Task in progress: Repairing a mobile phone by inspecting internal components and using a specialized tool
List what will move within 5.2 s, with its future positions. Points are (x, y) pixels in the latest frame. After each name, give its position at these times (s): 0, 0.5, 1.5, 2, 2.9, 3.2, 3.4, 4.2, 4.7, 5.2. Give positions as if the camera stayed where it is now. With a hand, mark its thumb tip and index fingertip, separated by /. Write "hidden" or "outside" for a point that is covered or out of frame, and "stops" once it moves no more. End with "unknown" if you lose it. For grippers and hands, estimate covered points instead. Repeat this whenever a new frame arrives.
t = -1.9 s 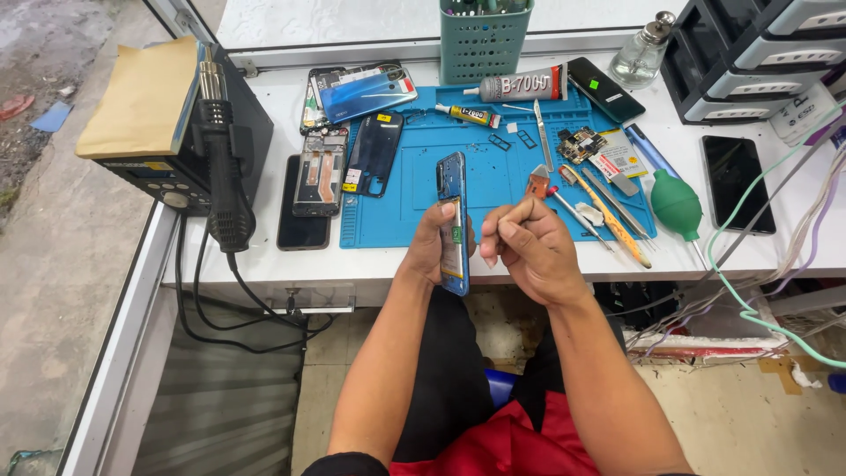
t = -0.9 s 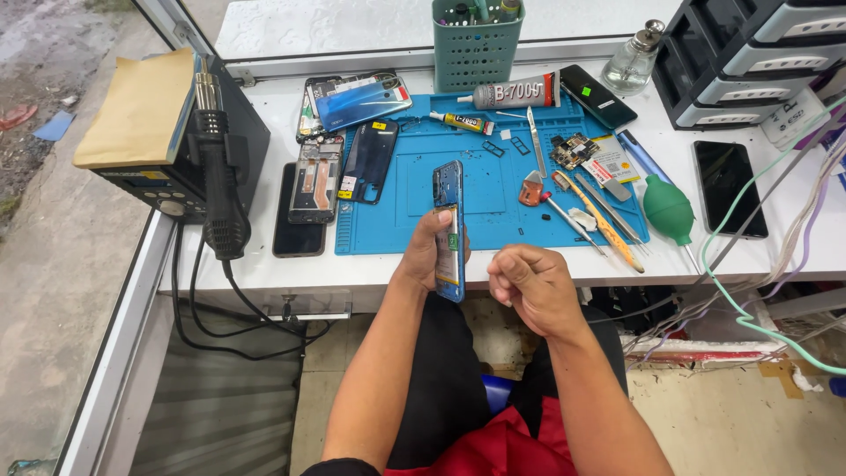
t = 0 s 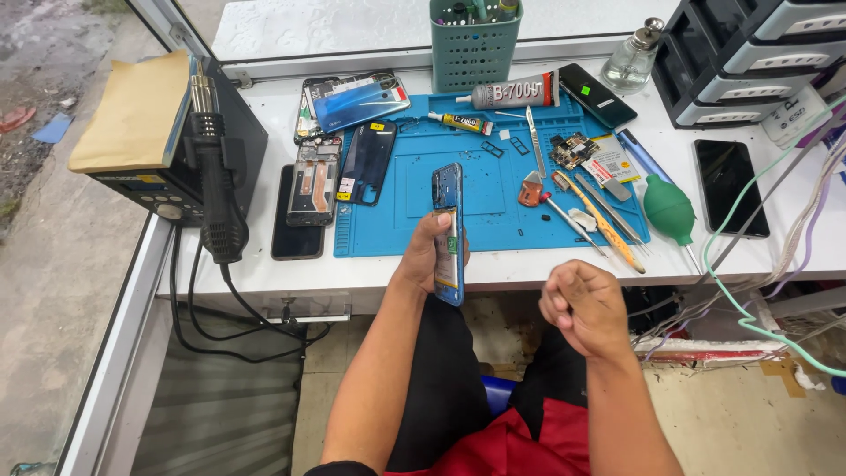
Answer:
right hand: (565, 269)/(548, 287) (560, 366)/(549, 361) (622, 367)/(619, 390) (647, 392)/(646, 393) (695, 369)/(681, 343) (558, 405)/(551, 375) (595, 385)/(589, 353) (618, 399)/(611, 391) (712, 363)/(708, 348) (775, 294)/(776, 290)

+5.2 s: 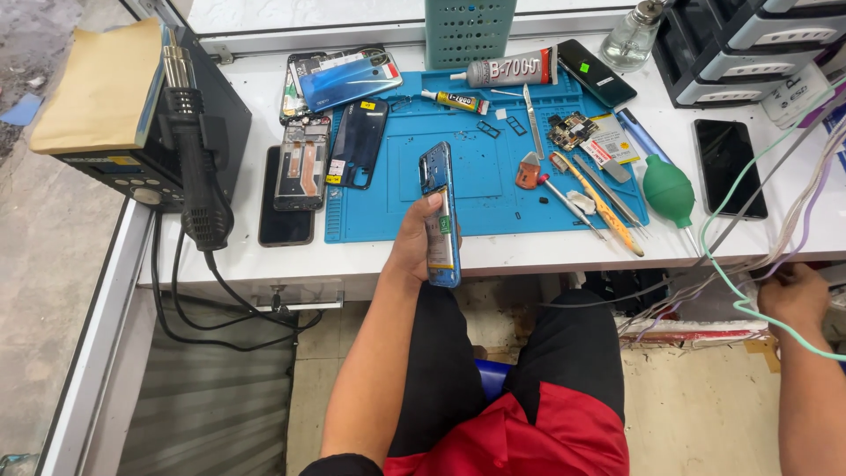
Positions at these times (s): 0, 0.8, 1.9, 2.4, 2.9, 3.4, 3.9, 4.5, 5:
blue smartphone with exposed battery: (440, 214) (443, 215) (447, 218) (446, 216) (448, 219) (455, 224) (513, 204) (552, 218) (550, 218)
left hand: (437, 198)/(447, 207) (443, 198)/(443, 215) (450, 200)/(456, 203) (451, 201)/(456, 204) (453, 199)/(460, 202) (455, 201)/(468, 223) (495, 198)/(492, 238) (492, 133)/(466, 122) (494, 116)/(492, 117)
right hand: (768, 275)/(769, 271) (522, 249)/(509, 228) (461, 212)/(438, 168) (460, 212)/(438, 168) (464, 202)/(442, 169) (467, 206)/(440, 182) (529, 186)/(521, 181) (564, 197)/(544, 191) (563, 197)/(544, 189)

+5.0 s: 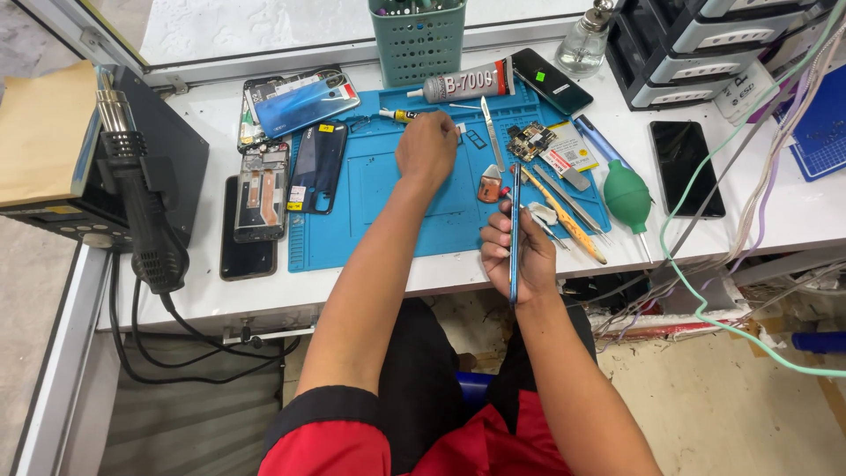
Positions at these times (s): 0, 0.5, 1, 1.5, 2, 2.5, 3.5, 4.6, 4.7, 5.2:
blue smartphone with exposed battery: (514, 234) (512, 237) (499, 247) (498, 245) (495, 246) (484, 249) (493, 251) (492, 256) (490, 254) (475, 226)
small dark SIM card tray: hidden (473, 177) (480, 196) (478, 196) (472, 193) hidden hidden hidden hidden hidden
left hand: (453, 133)/(452, 135) (472, 177)/(479, 169) (465, 192)/(481, 184) (461, 191)/(478, 185) (453, 193)/(473, 187) (447, 193)/(464, 199) (474, 186)/(495, 175) (472, 197)/(496, 180) (467, 189)/(494, 177) (482, 292)/(456, 245)
right hand: (525, 212)/(505, 205) (521, 215)/(502, 207) (505, 218)/(501, 221) (500, 220)/(502, 225) (496, 221)/(497, 226) (480, 229)/(481, 218) (488, 225)/(485, 221) (498, 231)/(476, 215) (494, 231)/(475, 215) (493, 209)/(488, 195)

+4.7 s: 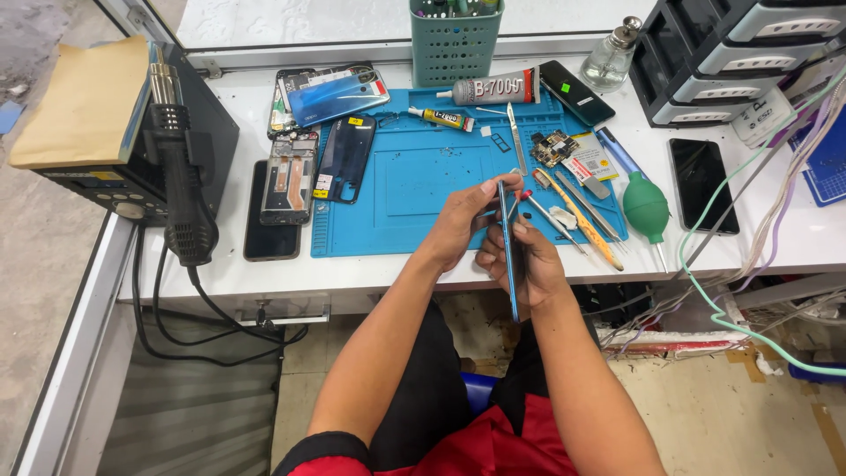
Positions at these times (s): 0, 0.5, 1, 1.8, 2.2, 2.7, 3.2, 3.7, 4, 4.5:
blue smartphone with exposed battery: (509, 250) (496, 222) (471, 217) (507, 229) (499, 228) (491, 211) (453, 217) (430, 201) stops
blue pen-shaped electric rotary tool: (620, 153) (620, 153) (620, 153) (620, 153) (620, 153) (620, 153) (620, 153) (619, 155) (646, 124) (645, 122)
left hand: (493, 184)/(518, 176) (502, 285)/(477, 239) (438, 249)/(435, 232) (478, 276)/(489, 263) (470, 272)/(481, 256) (474, 275)/(467, 245) (463, 209)/(474, 198) (424, 185)/(447, 178) (434, 191)/(442, 178) (433, 190)/(439, 181)
right hand: (514, 228)/(496, 213) (512, 209)/(508, 195) (493, 228)/(503, 209) (516, 266)/(488, 191) (509, 242)/(478, 202) (500, 224)/(491, 208) (501, 218)/(496, 219) (633, 169)/(631, 172) (644, 136)/(654, 123) (619, 117)/(662, 86)

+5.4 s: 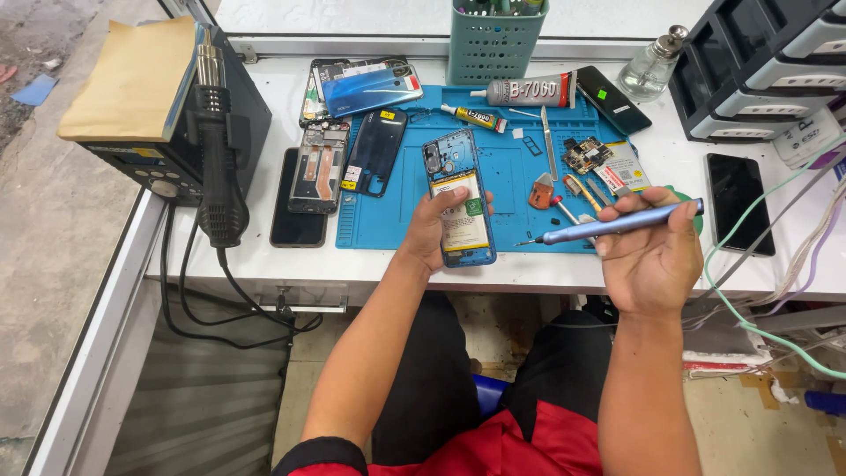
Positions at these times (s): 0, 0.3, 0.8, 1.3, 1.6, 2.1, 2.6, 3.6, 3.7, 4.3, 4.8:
blue pen-shaped electric rotary tool: (616, 223) (619, 224) (596, 225) (588, 209) (540, 202) (540, 211) (530, 214) (552, 215) (553, 215) (550, 221) (547, 212)
left hand: (466, 189)/(473, 180) (465, 185)/(482, 172) (416, 168)/(485, 172) (434, 176)/(488, 176) (437, 171)/(496, 183) (439, 169)/(494, 187) (445, 173)/(487, 187) (445, 168)/(497, 189) stops
right hand: (692, 204)/(648, 196) (683, 205)/(654, 204) (662, 202)/(629, 196) (626, 193)/(612, 185) (600, 189)/(562, 192) (548, 199)/(531, 196) (577, 190)/(514, 190) (533, 195)/(526, 211) (533, 195)/(528, 212) (525, 203)/(522, 210) (572, 205)/(532, 196)

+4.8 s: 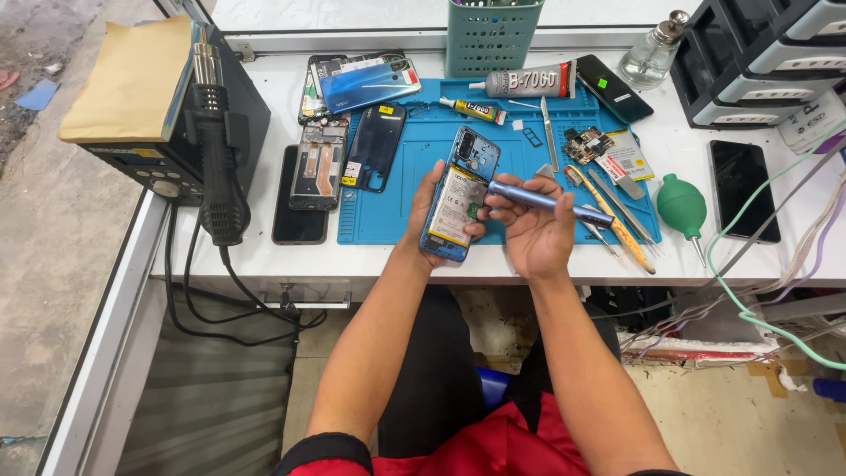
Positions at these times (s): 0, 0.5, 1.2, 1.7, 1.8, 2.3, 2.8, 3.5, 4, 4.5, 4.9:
right hand: (572, 195)/(532, 187) (611, 209)/(541, 184) (601, 202)/(534, 187) (597, 206)/(530, 196) (596, 204)/(532, 193) (532, 207)/(530, 198) (504, 192)/(515, 187) stops

